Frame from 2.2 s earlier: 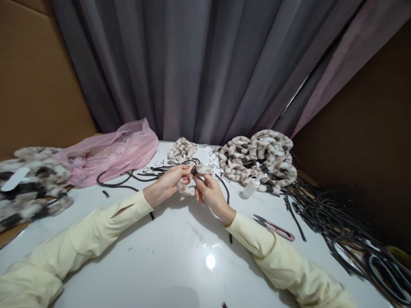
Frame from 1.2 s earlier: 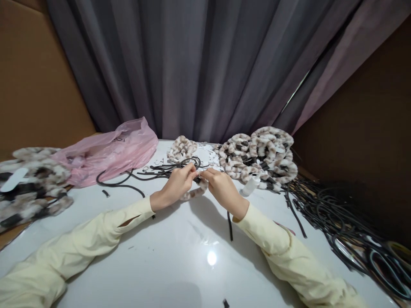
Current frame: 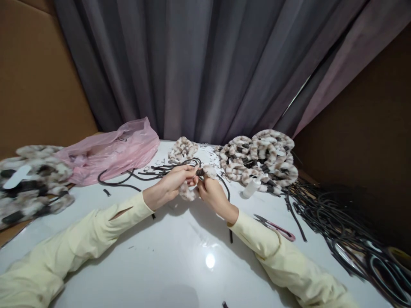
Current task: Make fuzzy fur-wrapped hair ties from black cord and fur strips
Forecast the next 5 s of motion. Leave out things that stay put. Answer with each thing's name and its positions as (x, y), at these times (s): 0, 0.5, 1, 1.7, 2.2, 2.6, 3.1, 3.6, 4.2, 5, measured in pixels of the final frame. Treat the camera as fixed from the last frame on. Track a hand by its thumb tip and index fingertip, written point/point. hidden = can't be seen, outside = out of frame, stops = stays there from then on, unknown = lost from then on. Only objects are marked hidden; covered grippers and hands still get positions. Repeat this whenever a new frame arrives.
fuzzy white-and-brown hair tie: (194, 183) (192, 189) (192, 198) (198, 198) (202, 194) (207, 195) (209, 198) (206, 203) (200, 207) (198, 215)
left hand: (201, 169)/(196, 173) (195, 170)/(196, 172) (199, 172)/(199, 177) (203, 181)/(205, 184) (203, 183)/(204, 186) (204, 202)/(202, 205) (206, 200)/(204, 203) (215, 198)/(213, 210) (215, 197)/(207, 213) (218, 208)/(214, 213)
right hand: (198, 178)/(195, 183) (195, 180)/(198, 193) (199, 176)/(205, 187) (205, 170)/(209, 181) (205, 178)/(209, 188) (206, 193)/(205, 194) (208, 197)/(208, 198) (220, 203)/(209, 200) (213, 207)/(217, 200) (209, 214)/(211, 197)

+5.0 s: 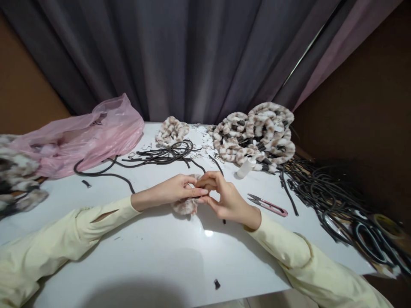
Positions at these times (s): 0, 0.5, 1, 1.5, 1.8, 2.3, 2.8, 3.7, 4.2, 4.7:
fuzzy white-and-brown hair tie: (187, 200) (191, 181) (192, 187) (188, 198) (189, 194) (196, 181) (194, 189) (195, 189) (193, 190) (190, 188)
left hand: (209, 191)/(206, 196) (203, 174)/(197, 176) (205, 175)/(203, 180) (208, 190)/(205, 191) (207, 186)/(203, 186) (207, 177)/(204, 177) (204, 183)/(203, 187) (203, 179)/(202, 190) (201, 180)/(200, 190) (197, 178)/(199, 186)
right hand: (200, 198)/(202, 181) (199, 185)/(207, 185) (207, 187)/(204, 182) (205, 195)/(194, 192) (208, 191)/(198, 185) (193, 197)/(194, 202) (202, 190)/(200, 200) (200, 188)/(204, 201) (205, 186)/(209, 197) (242, 173)/(243, 171)

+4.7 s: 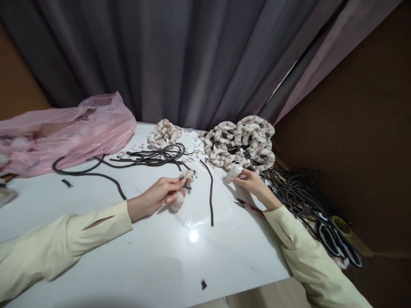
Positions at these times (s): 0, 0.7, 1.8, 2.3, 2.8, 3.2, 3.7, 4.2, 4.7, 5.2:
small translucent glue bottle: (234, 173) (225, 186) (217, 188) (218, 188) (219, 188) (224, 188) (219, 190) stops
right hand: (230, 178)/(231, 176) (216, 187)/(220, 185) (208, 188)/(211, 186) (209, 188)/(211, 186) (209, 189)/(211, 187) (212, 187)/(216, 187) (210, 190)/(212, 189) stops

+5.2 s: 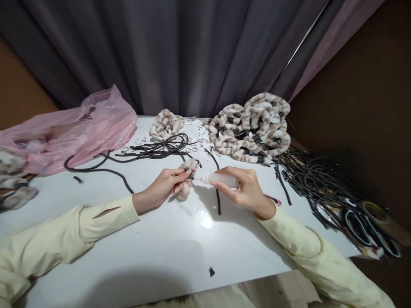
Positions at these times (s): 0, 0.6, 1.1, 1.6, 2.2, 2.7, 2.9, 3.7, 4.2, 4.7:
small translucent glue bottle: (222, 180) (223, 180) (222, 180) (263, 144) (239, 161) (236, 163) stops
pink-handled thread snips: (275, 200) (275, 200) (275, 200) (275, 200) (275, 200) (261, 198) (253, 192) (194, 178) (192, 178) (196, 176)
left hand: (193, 171)/(192, 182) (193, 171)/(191, 182) (194, 171)/(192, 181) (192, 170)/(192, 180) (191, 170)/(195, 177) (198, 176)/(199, 181) (197, 175)/(201, 181) (190, 158)/(197, 164) (190, 161)/(199, 165) (193, 163)/(201, 166)
right hand: (215, 181)/(216, 178) (215, 181)/(217, 179) (215, 180)/(217, 178) (260, 150)/(249, 149) (232, 170)/(234, 161) (265, 197)/(259, 199) (258, 189)/(254, 194) (207, 183)/(208, 185) (208, 182)/(208, 185) (209, 180)/(207, 181)

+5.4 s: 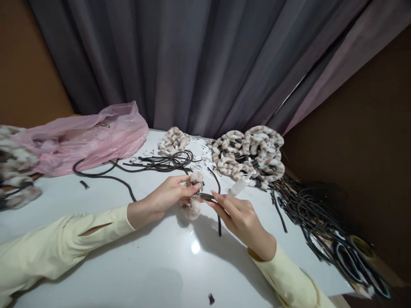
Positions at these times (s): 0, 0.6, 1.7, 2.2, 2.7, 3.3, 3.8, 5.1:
fuzzy white-and-brown hair tie: (193, 196) (193, 194) (195, 194) (194, 195) (195, 196) (191, 195) (190, 186) (193, 187)
pink-handled thread snips: (213, 199) (219, 195) (213, 199) (216, 197) (214, 197) (204, 196) (200, 188) (206, 189)
left hand: (206, 185)/(205, 186) (204, 184)/(200, 186) (205, 183)/(203, 188) (202, 182)/(203, 190) (203, 183)/(203, 192) (201, 184)/(198, 193) (197, 177)/(196, 186) (196, 177)/(199, 182)
right hand: (215, 205)/(211, 193) (215, 198)/(213, 197) (210, 202)/(207, 197) (216, 202)/(212, 194) (214, 203)/(211, 193) (205, 201)/(203, 192) (199, 192)/(200, 185) (203, 191)/(203, 191)

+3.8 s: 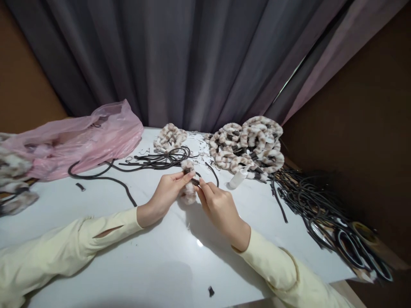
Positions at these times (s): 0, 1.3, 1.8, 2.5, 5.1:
pink-handled thread snips: (198, 183) (203, 184) (208, 183) (207, 184) (279, 217)
left hand: (195, 173)/(194, 182) (194, 173)/(197, 178) (197, 172)/(200, 177) (196, 174)/(198, 181) (121, 205)/(124, 212)
right hand: (198, 188)/(199, 181) (201, 187)/(202, 187) (204, 186)/(207, 188) (204, 188)/(205, 189) (276, 216)/(271, 210)

